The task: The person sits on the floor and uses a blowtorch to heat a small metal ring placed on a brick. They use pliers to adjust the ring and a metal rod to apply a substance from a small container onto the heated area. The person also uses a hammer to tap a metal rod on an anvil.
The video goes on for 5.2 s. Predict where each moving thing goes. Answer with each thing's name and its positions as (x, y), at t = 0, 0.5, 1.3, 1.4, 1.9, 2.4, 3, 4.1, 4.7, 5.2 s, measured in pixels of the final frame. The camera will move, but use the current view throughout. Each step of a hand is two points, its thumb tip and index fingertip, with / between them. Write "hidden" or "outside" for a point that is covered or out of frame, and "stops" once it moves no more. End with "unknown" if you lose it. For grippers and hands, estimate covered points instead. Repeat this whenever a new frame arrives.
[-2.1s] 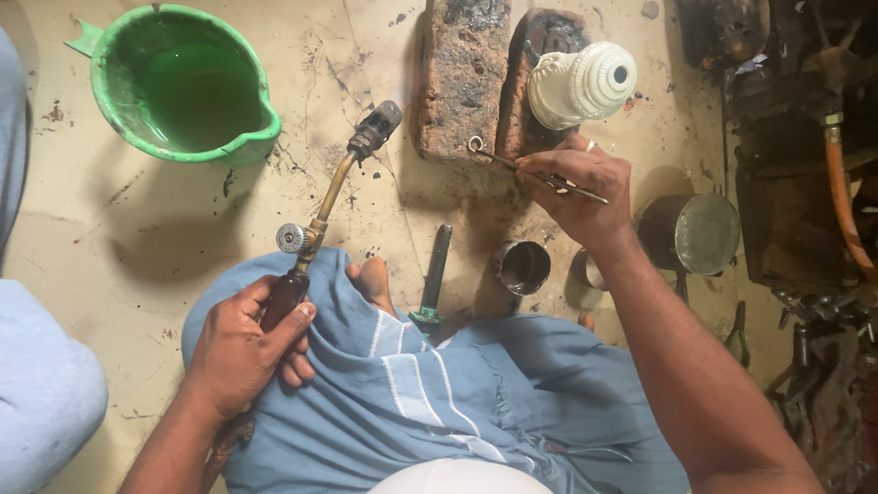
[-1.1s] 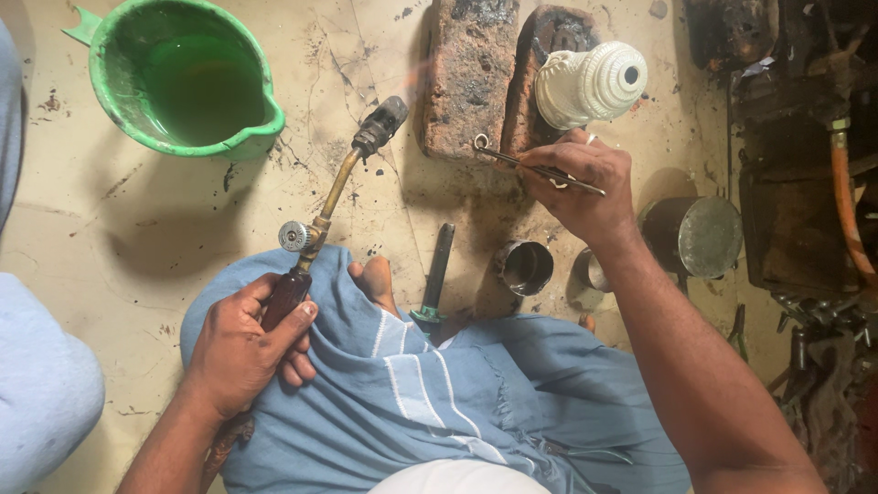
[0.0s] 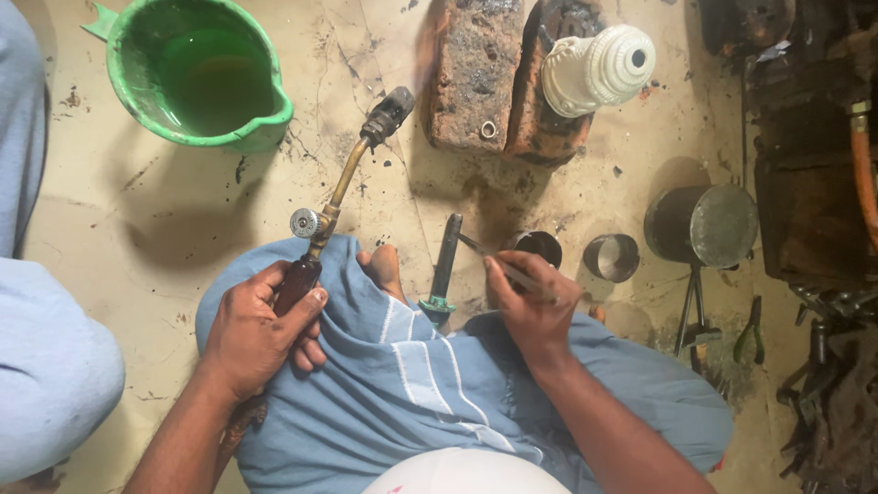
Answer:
brass blowtorch: (331, 211) (333, 212) (333, 213) (333, 212) (333, 212) (328, 215) (327, 215) (328, 211) (435, 250) (448, 237)
steel tweezers: (508, 269) (486, 250) (488, 247) (488, 247) (518, 239) (550, 187) (544, 186) (539, 248) (500, 313) hidden
left hand: (323, 294)/(320, 299) (325, 293)/(323, 297) (325, 294)/(323, 301) (325, 294)/(322, 299) (324, 296)/(323, 299) (320, 298)/(318, 302) (318, 299)/(316, 302) (319, 295)/(316, 301) (408, 346)/(390, 320) (413, 332)/(399, 310)
right hand: (488, 263)/(497, 254) (480, 254)/(483, 240) (481, 251)/(483, 237) (481, 251)/(482, 239) (510, 239)/(508, 225) (536, 186)/(544, 177) (531, 189)/(537, 177) (526, 262)/(526, 232) (487, 334)/(472, 298) (392, 278)/(431, 266)

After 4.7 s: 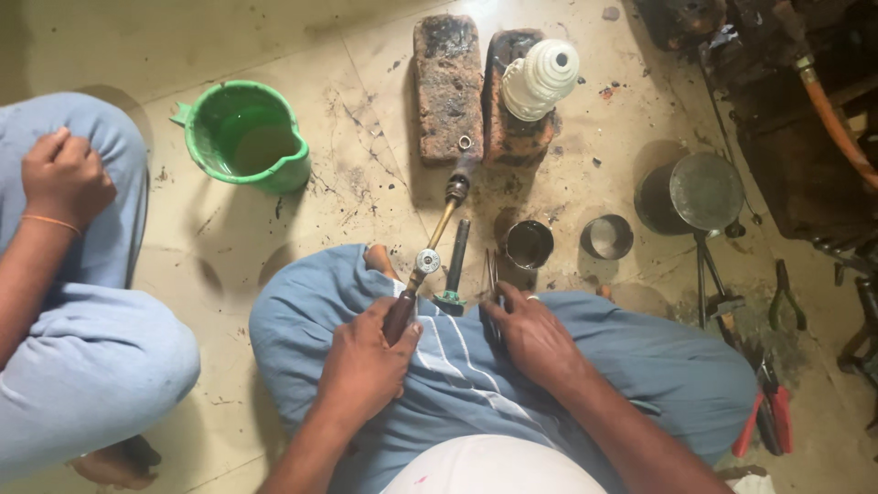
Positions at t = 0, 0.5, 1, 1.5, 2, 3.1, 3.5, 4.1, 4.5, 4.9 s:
brass blowtorch: (434, 243) (441, 229) (438, 230) (440, 229) (441, 229) (442, 228) (443, 228) (436, 248) (399, 245) (357, 246)
steel tweezers: (492, 284) hidden hidden hidden hidden (497, 304) stops
left hand: (419, 324)/(405, 309) (424, 314)/(412, 300) (420, 318)/(408, 294) (420, 319)/(409, 303) (421, 321)/(406, 297) (421, 323)/(409, 297) (422, 323)/(410, 300) (424, 323)/(405, 296) (391, 323)/(374, 294) (355, 310)/(353, 294)
right hand: (502, 325)/(483, 294) (395, 262)/(428, 252) (414, 250)/(426, 244) (411, 254)/(427, 248) (411, 255)/(428, 250) (420, 257)/(431, 250) (416, 256)/(430, 250) (489, 267)/(493, 241) (528, 324)/(532, 312) (607, 304)/(605, 293)

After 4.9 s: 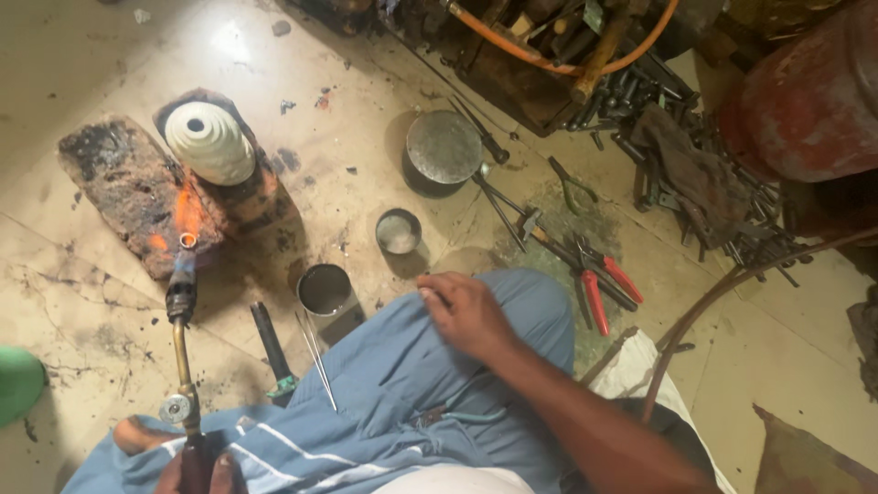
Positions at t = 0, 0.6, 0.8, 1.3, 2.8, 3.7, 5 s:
brass blowtorch: (185, 384) (176, 420) (177, 421) (220, 371) (224, 351) (224, 355) (225, 358)
long metal rod with looped end: (453, 88) (453, 88) (451, 90) (566, 162) (399, 184) (342, 312) (305, 306)
left hand: (223, 447)/(214, 431) (212, 456)/(197, 440) (222, 449)/(204, 433) (257, 449)/(232, 435) (259, 429)/(240, 418) (260, 433)/(240, 420) (262, 436)/(238, 424)
right hand: (427, 293)/(423, 284) (508, 128)/(510, 130) (500, 131)/(492, 126) (570, 166)/(567, 164) (398, 169)/(396, 183) (339, 297)/(327, 282) (330, 307)/(317, 297)

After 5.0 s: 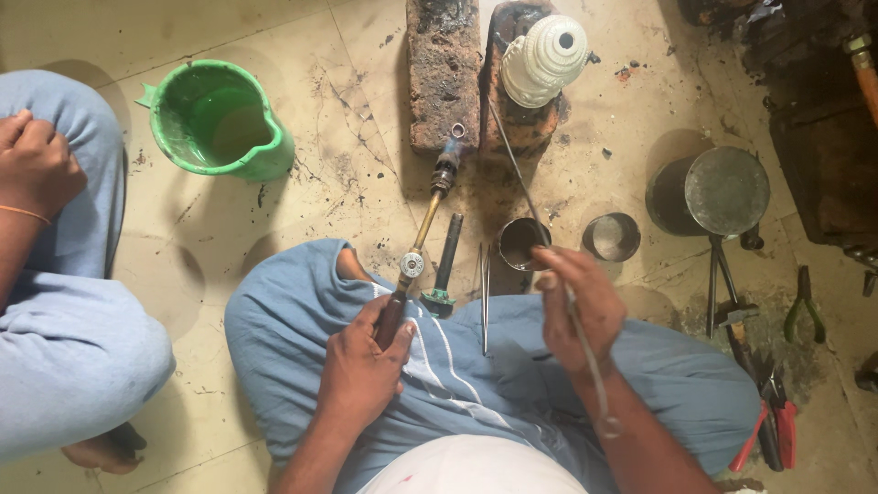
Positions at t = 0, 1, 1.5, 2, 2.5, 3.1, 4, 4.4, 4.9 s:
brass blowtorch: (418, 244) (421, 238) (416, 247) (353, 242) (387, 248) (412, 245) stops
long metal rod with looped end: (553, 261) (441, 297) (523, 310) (477, 315) (481, 322) stops
long black metal tongs: (720, 285) (720, 285) (720, 285) (720, 285) (712, 293) (701, 278) (697, 304) (694, 324) (693, 323)
left hand: (412, 326)/(391, 300) (410, 328)/(396, 300) (411, 327)/(393, 302) (353, 313)/(350, 302) (384, 329)/(371, 302) (407, 325)/(386, 297) stops
right hand: (546, 269)/(542, 254) (402, 299)/(414, 251) (517, 314)/(513, 290) (481, 330)/(467, 304) (709, 273)/(719, 243) (690, 292)/(706, 268) (698, 321)/(694, 282) (712, 346)/(716, 321) (719, 334)/(733, 317)

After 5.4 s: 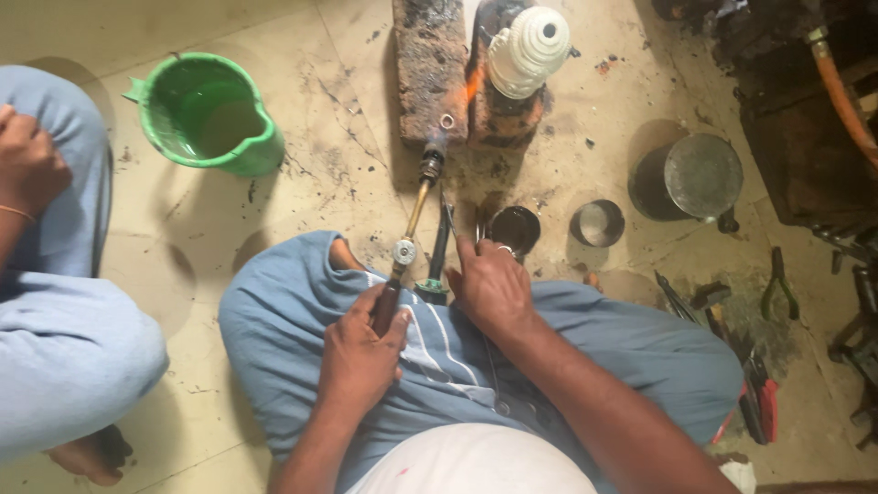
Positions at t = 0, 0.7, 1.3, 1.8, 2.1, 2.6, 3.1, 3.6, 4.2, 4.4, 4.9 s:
steel tweezers: (479, 236) (489, 256) (464, 241) (461, 242) (462, 242) (540, 266) (551, 259) (486, 179) (480, 179) stops
right hand: (452, 274)/(466, 248) (488, 261)/(497, 243) (466, 244)/(468, 255) (460, 248)/(461, 254) (462, 249)/(468, 256) (542, 275)/(538, 270) (550, 261)/(552, 255) (490, 195)/(495, 182) (482, 194)/(486, 181) stops

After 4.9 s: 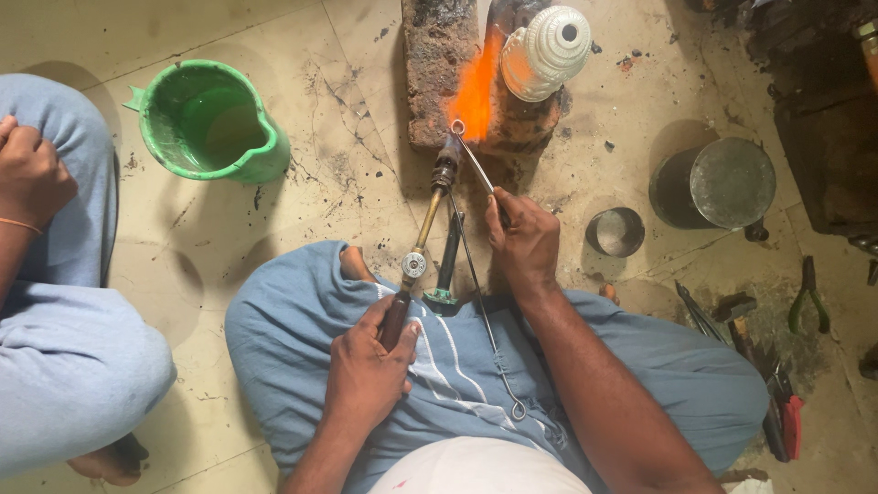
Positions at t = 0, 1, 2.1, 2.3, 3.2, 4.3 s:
steel tweezers: (490, 188) (490, 188) (488, 185) (489, 185) (580, 220) (648, 280)
right hand: (491, 202)/(496, 188) (490, 202)/(497, 187) (489, 200)/(494, 186) (491, 198)/(495, 184) (590, 237)/(596, 228) (512, 316)/(521, 289)

